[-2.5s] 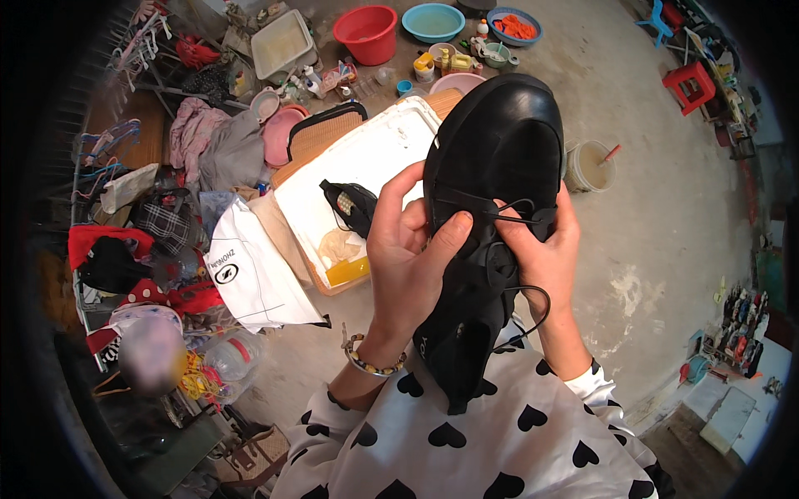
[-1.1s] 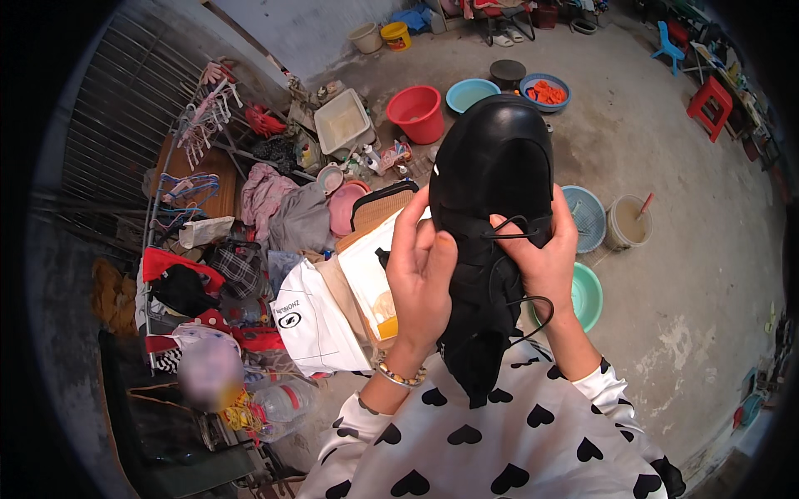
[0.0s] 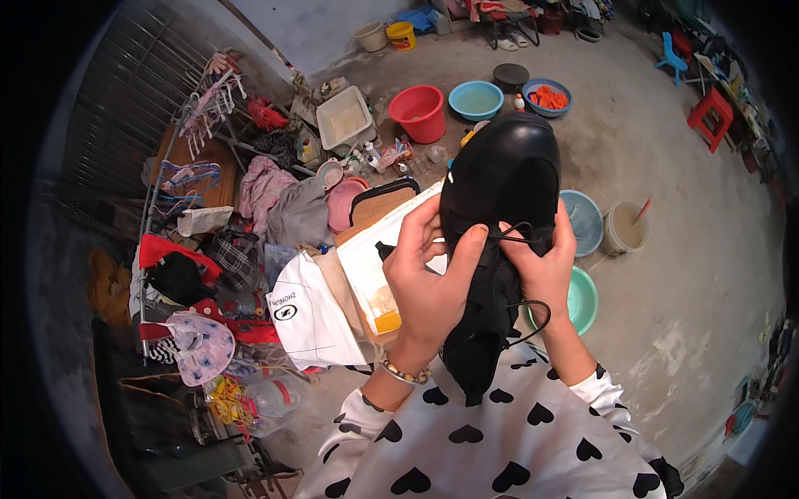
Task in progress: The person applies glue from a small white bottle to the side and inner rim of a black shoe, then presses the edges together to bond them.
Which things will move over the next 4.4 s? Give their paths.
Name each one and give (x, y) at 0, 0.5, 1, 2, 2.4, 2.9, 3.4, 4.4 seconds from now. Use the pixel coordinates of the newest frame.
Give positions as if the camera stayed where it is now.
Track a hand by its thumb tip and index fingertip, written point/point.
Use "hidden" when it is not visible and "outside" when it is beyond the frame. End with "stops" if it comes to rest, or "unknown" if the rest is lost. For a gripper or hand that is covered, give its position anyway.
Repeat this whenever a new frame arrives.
black lace-up shoe: (497, 249) (497, 251) (497, 249) (491, 244) (488, 241) (492, 240) (492, 236) (481, 221)
left hand: (475, 232)/(448, 195) (475, 228)/(448, 196) (470, 224)/(449, 198) (463, 217)/(445, 194) (461, 214)/(442, 193) (459, 239)/(387, 173) (320, 300)/(283, 181) (345, 210)/(294, 153)
right hand: (495, 229)/(522, 192) (499, 225)/(527, 184) (499, 228)/(526, 193) (494, 225)/(521, 190) (492, 221)/(523, 185) (504, 208)/(515, 183) (505, 207)/(514, 172) (498, 179)/(502, 158)

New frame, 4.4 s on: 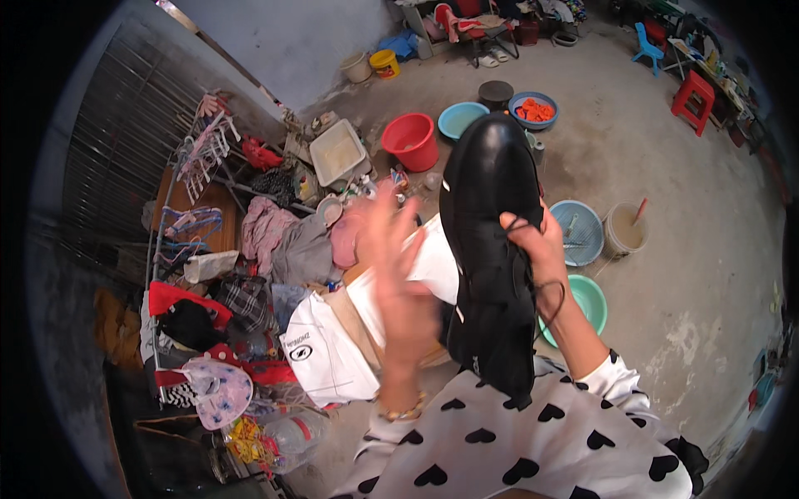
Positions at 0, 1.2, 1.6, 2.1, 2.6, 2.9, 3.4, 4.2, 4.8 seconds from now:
black lace-up shoe: (489, 256) (493, 236) (473, 230) (457, 239) (447, 255) (450, 259) (461, 252) (461, 267) (454, 252)
left hand: (369, 269)/(308, 211) (467, 231)/(438, 210) (439, 230)/(418, 210) (414, 250)/(403, 224) (408, 255)/(426, 234) (404, 257)/(420, 235) (421, 248)/(414, 226) (426, 253)/(430, 240) (428, 244)/(420, 221)
right hand: (502, 215)/(503, 191) (494, 216)/(501, 182) (474, 223)/(499, 184) (450, 254)/(489, 177) (477, 244)/(489, 209) (484, 238)/(494, 213) (492, 227)/(493, 207) (480, 212)/(480, 204) (483, 289)/(490, 244)

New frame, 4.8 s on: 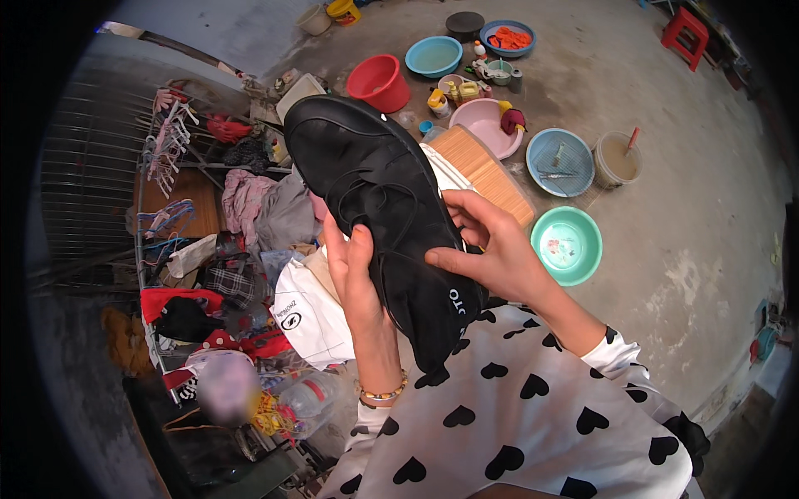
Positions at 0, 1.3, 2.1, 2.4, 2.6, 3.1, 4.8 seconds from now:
black lace-up shoe: (390, 222) (395, 210) (400, 204) (403, 214) (403, 208) (414, 222) (411, 239)
left hand: (354, 221)/(350, 191) (354, 210)/(344, 193) (446, 263)/(409, 225) (448, 255)/(421, 224) (446, 257)/(414, 227) (442, 265)/(426, 235) (422, 273)/(411, 248)
right hand: (429, 261)/(435, 205) (458, 273)/(460, 251) (457, 257)/(464, 240) (458, 264)/(469, 241) (466, 269)/(468, 241) (512, 261)/(487, 246) (477, 324)/(479, 250)

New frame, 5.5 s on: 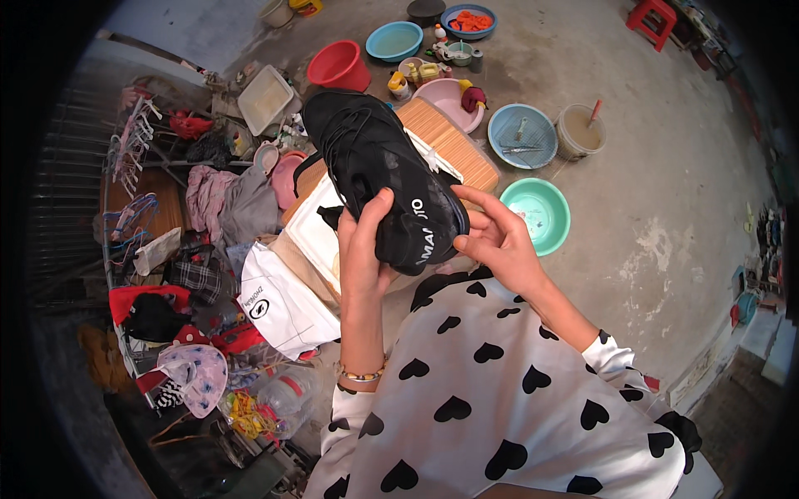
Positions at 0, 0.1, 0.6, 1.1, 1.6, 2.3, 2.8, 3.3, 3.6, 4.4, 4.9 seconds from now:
black lace-up shoe: (385, 180) (388, 173) (381, 157) (379, 144) (378, 141) (340, 128) (285, 129) (253, 138) (249, 133) (240, 127) (252, 120)
small white glue bottle: (430, 161) (430, 161) (430, 161) (430, 161) (430, 161) (430, 161) (430, 161) (431, 168) (432, 168) (426, 159) (392, 119)
left hand: (382, 190)/(390, 180) (371, 188)/(371, 174) (420, 224)/(394, 217) (392, 213)/(373, 213) (406, 212)/(353, 182) (377, 194)/(303, 155) (328, 184)/(282, 178) (300, 174)/(257, 173) (294, 159)/(254, 163) (280, 161)/(245, 167) (280, 164)/(242, 165)
right hand: (458, 243)/(454, 189) (460, 238)/(456, 186) (453, 229)/(451, 181) (451, 224)/(452, 170) (436, 221)/(444, 163) (417, 207)/(414, 147) (439, 171)/(442, 148) (430, 171)/(441, 153) (434, 171)/(440, 155) (427, 162)/(430, 149) (399, 128)/(379, 105)

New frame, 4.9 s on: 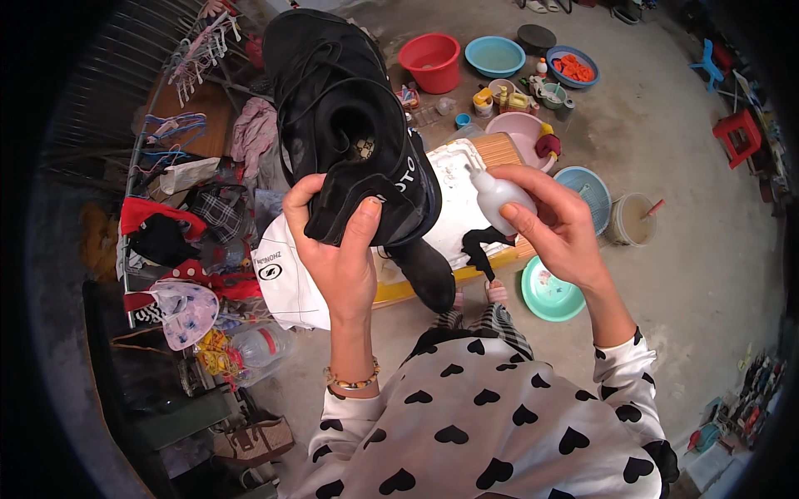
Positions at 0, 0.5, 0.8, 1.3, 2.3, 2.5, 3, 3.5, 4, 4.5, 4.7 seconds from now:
black lace-up shoe: (352, 131) (367, 136) (373, 140) (375, 138) (387, 148) (391, 150) (403, 156) (409, 169) (414, 183) (417, 187) (411, 189)
small white glue bottle: (502, 200) (510, 201) (520, 201) (523, 189) (533, 211) (536, 216) (542, 219) (538, 237) (529, 250) (527, 258) (525, 256)
left hand: (370, 201)/(322, 177) (386, 204)/(339, 171) (394, 202)/(348, 167) (397, 189)/(349, 155) (393, 197)/(343, 157) (396, 197)/(347, 155) (406, 192)/(364, 153) (413, 194)/(382, 157) (422, 202)/(399, 169) (426, 199)/(406, 176) (428, 197)/(402, 177)
right hand: (504, 213)/(494, 175) (515, 212)/(508, 172) (522, 211)/(515, 174) (528, 199)/(519, 167) (540, 226)/(526, 183) (542, 230)/(528, 189) (548, 227)/(536, 192) (542, 245)/(530, 207) (536, 260)/(525, 221) (530, 264)/(522, 228) (526, 263)/(520, 230)

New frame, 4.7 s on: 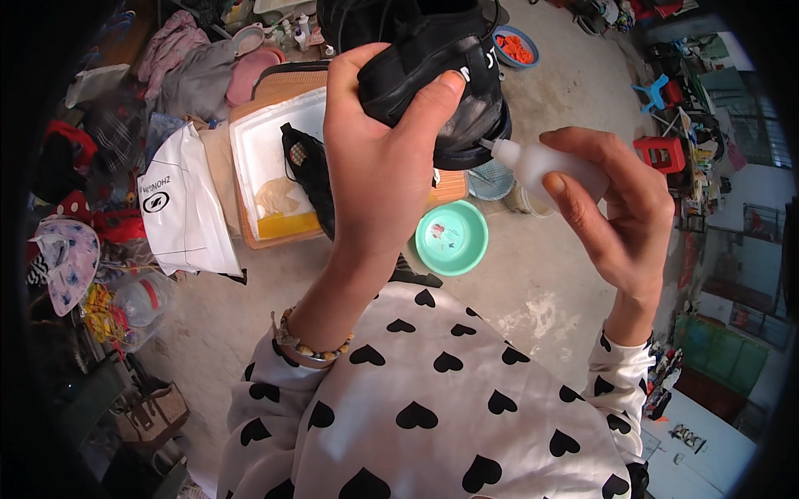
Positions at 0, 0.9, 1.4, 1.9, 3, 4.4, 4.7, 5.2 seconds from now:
black lace-up shoe: (422, 65) (405, 71) (411, 73) (418, 63) (436, 47) (444, 62) (447, 59) (441, 65)
small white glue bottle: (552, 171) (537, 165) (552, 150) (567, 162) (583, 169) (578, 179) (571, 190) (563, 202)
left hand: (453, 76)/(407, 52) (433, 86)/(385, 69) (410, 103)/(368, 67) (393, 131)/(359, 78) (411, 163)/(354, 97) (413, 159)/(364, 99) (426, 155)/(376, 92) (432, 121)/(386, 71)
right hand: (548, 180)/(547, 144) (541, 170)/(536, 138) (556, 161)/(552, 126) (578, 177)/(571, 135) (584, 180)/(588, 143) (587, 188)/(586, 155) (585, 208)/(578, 172) (574, 219)/(568, 181)

